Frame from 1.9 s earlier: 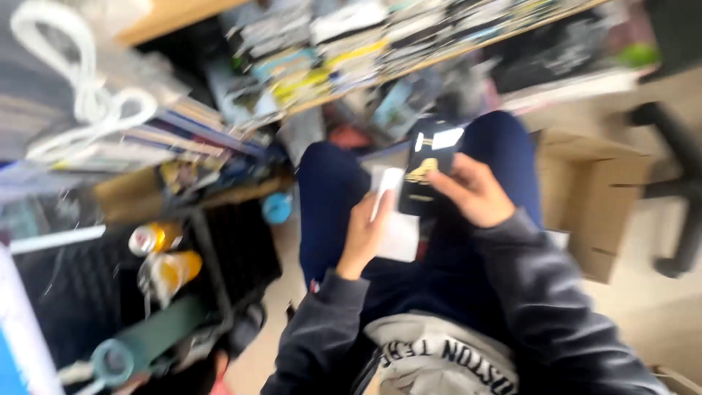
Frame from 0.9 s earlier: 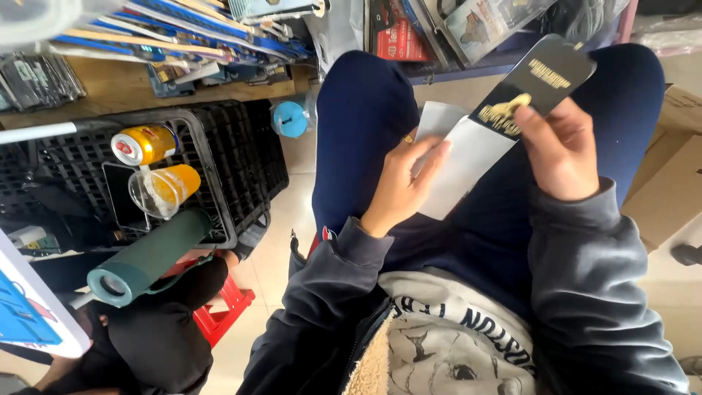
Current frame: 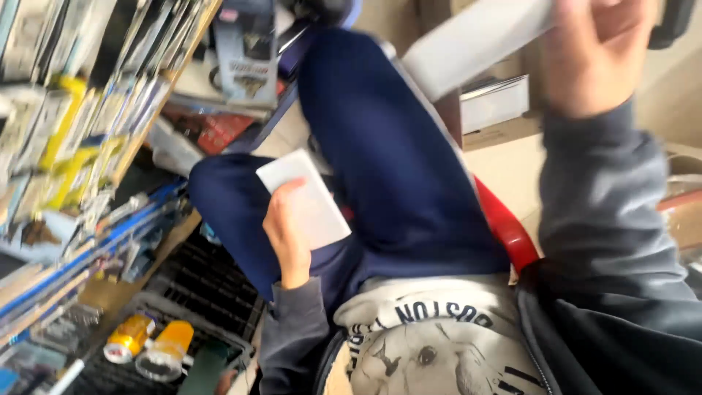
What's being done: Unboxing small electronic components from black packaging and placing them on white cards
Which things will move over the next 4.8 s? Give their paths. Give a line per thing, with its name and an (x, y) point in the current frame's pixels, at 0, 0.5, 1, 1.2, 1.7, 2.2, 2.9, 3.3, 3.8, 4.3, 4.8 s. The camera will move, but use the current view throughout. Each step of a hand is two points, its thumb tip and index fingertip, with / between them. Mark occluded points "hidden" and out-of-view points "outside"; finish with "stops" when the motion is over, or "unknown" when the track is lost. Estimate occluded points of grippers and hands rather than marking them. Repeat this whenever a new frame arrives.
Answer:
white paper sleeve: (483, 42) (492, 101) hidden hidden hidden hidden hidden hidden hidden hidden hidden
stack of white paper sleeves: (306, 200) (332, 191) (316, 229) (310, 229) (309, 202) (321, 236) (326, 243) (323, 242) (329, 243) (324, 231) (321, 231)
white paper sleeve: hidden hidden hidden hidden (304, 187) (309, 192) (309, 179) (317, 218) (311, 223) (310, 209) (314, 218)
black screen protector with gold print: hidden hidden hidden hidden hidden hidden hidden (291, 93) (278, 101) (317, 105) (288, 185)
left hand: (286, 191)/(310, 179) (318, 180)/(326, 161) (299, 221)/(284, 203) (298, 223)/(269, 209) (287, 194)/(273, 170) (296, 229)/(288, 198) (305, 231)/(294, 198) (309, 222)/(309, 201) (298, 230)/(305, 207) (295, 223)/(297, 188) (283, 234)/(271, 186)
right hand: outside (519, 94)/(529, 83) outside (289, 167)/(296, 152) (288, 158)/(279, 137) (293, 112)/(283, 117) (293, 99)/(292, 96) (298, 87)/(305, 84) (287, 113)/(295, 105) (337, 98)/(329, 85) (299, 180)/(273, 150)

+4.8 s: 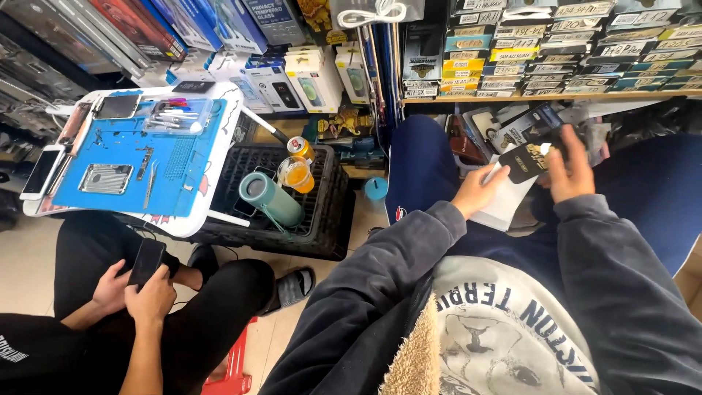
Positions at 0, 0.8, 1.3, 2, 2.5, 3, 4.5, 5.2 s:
white paper sleeve: (507, 194) (502, 194) (499, 192) (493, 190) (498, 194) (498, 197) (492, 193) (495, 192)
black screen protector with gold print: (537, 155) (538, 151) (533, 148) (519, 143) (531, 149) stops
left hand: (507, 168)/(501, 165) (504, 168)/(505, 167) (502, 164)/(503, 163) (492, 163)/(494, 163) (503, 167)/(504, 168) (500, 171)/(502, 170) (504, 167)/(506, 166) (510, 167)/(510, 163)
right hand: (551, 153)/(564, 129) (522, 165)/(522, 146) (534, 156)/(538, 140) (520, 168)/(518, 152) (516, 169)/(517, 149) (513, 172)/(517, 151) (512, 170)/(503, 152) (547, 149)/(565, 126)

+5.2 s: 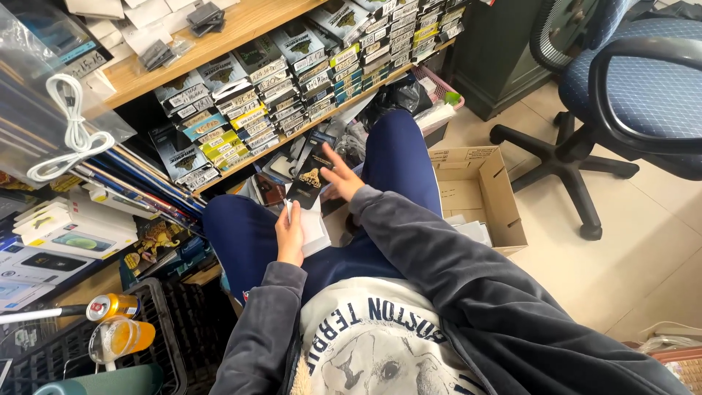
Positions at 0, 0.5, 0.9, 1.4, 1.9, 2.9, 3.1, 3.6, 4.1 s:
black screen protector with gold print: (311, 176) (305, 175) (309, 174) (314, 176) (318, 176) (335, 153) (329, 158) (321, 172) hidden
left hand: (305, 200)/(305, 195) (295, 202)/(296, 200) (300, 201)/(303, 199) (304, 200)/(306, 197) (304, 200)/(304, 197) (316, 202)/(318, 204) (312, 201)/(317, 204) (316, 201)/(319, 201) (305, 197)/(308, 199)
right hand: (320, 172)/(320, 148) (315, 186)/(308, 170) (319, 176)/(315, 160) (317, 179)/(313, 157) (328, 167)/(331, 146) (338, 154)/(340, 153) (332, 160)/(333, 157) (326, 170)/(327, 147) (321, 188)/(319, 178)

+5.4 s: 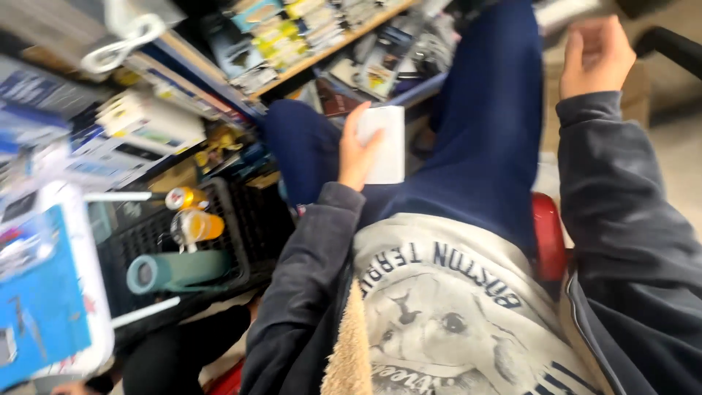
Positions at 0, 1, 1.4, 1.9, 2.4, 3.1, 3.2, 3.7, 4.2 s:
stack of white paper sleeves: (381, 145) (383, 130) (387, 126) (393, 131) (388, 135) (385, 132) (385, 132) (384, 128) (386, 146)
black screen protector with gold print: hidden hidden hidden hidden (402, 73) (430, 58) (432, 54) (425, 57) (397, 87)
left hand: (382, 130)/(367, 104) (373, 116)/(375, 115) (382, 117)/(384, 118) (382, 117)/(382, 112) (382, 118)/(385, 113) (374, 121)/(380, 118) (372, 119)/(377, 116) (370, 119)/(370, 114) (375, 119)/(383, 122)
right hand: (577, 37)/(571, 41) (402, 79)/(399, 68) (411, 69)/(410, 77) (403, 85)/(403, 81) (412, 70)/(416, 75) (453, 43)/(449, 47) (455, 42)/(446, 36) (444, 43)/(436, 35) (411, 73)/(422, 42)

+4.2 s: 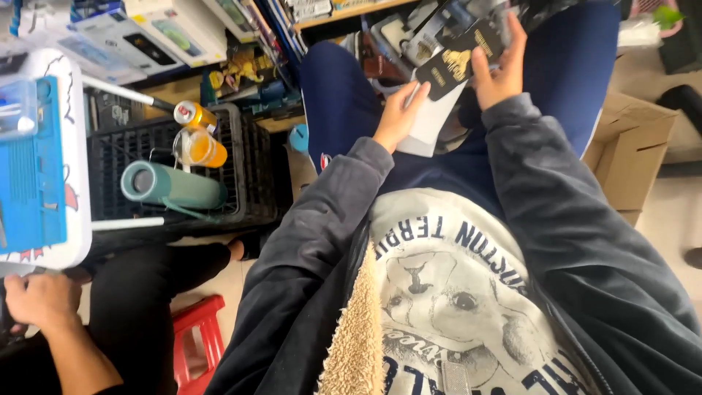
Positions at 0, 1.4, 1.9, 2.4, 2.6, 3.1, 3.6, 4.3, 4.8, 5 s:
stack of white paper sleeves: (428, 118) (431, 120) (427, 114) (425, 117) (423, 114) (420, 115) (409, 119) (410, 120) stops
black screen protector with gold print: (460, 60) (446, 60) (450, 58) (441, 58) (442, 54) (439, 54) (436, 52) (443, 48) (447, 59) (447, 66)
left hand: (428, 88)/(432, 93) (426, 89)/(428, 92) (421, 83)/(423, 95) (422, 80)/(418, 81) (417, 81)/(415, 81) (416, 82)/(416, 80) (415, 78)/(417, 83) (416, 78)/(414, 79) (418, 88)/(419, 89) (422, 87)/(423, 90)
right hand: (478, 50)/(501, 22) (449, 75)/(453, 45) (445, 73)/(443, 46) (442, 75)/(445, 45) (451, 71)/(470, 31) (450, 67)/(463, 31) (438, 72)/(450, 39) (430, 83)/(421, 69) (423, 96)/(410, 74) (437, 68)/(442, 37)

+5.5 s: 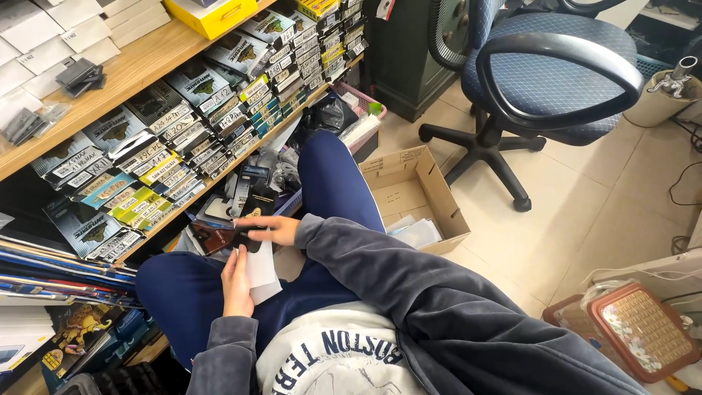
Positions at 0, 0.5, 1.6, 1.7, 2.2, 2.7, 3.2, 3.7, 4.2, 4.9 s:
black screen protector with gold print: (256, 215) (250, 218) (240, 222) (237, 223) (247, 222) (246, 220) (240, 220) (249, 222) (254, 215) (270, 191)
right hand: (247, 234)/(232, 219) (249, 248)/(230, 235) (252, 252)/(235, 237) (252, 255)/(236, 247) (260, 202)/(251, 198) (250, 231)/(239, 221) (252, 251)/(239, 244) (249, 231)/(242, 207) (265, 201)/(270, 185) (273, 187)/(274, 191)

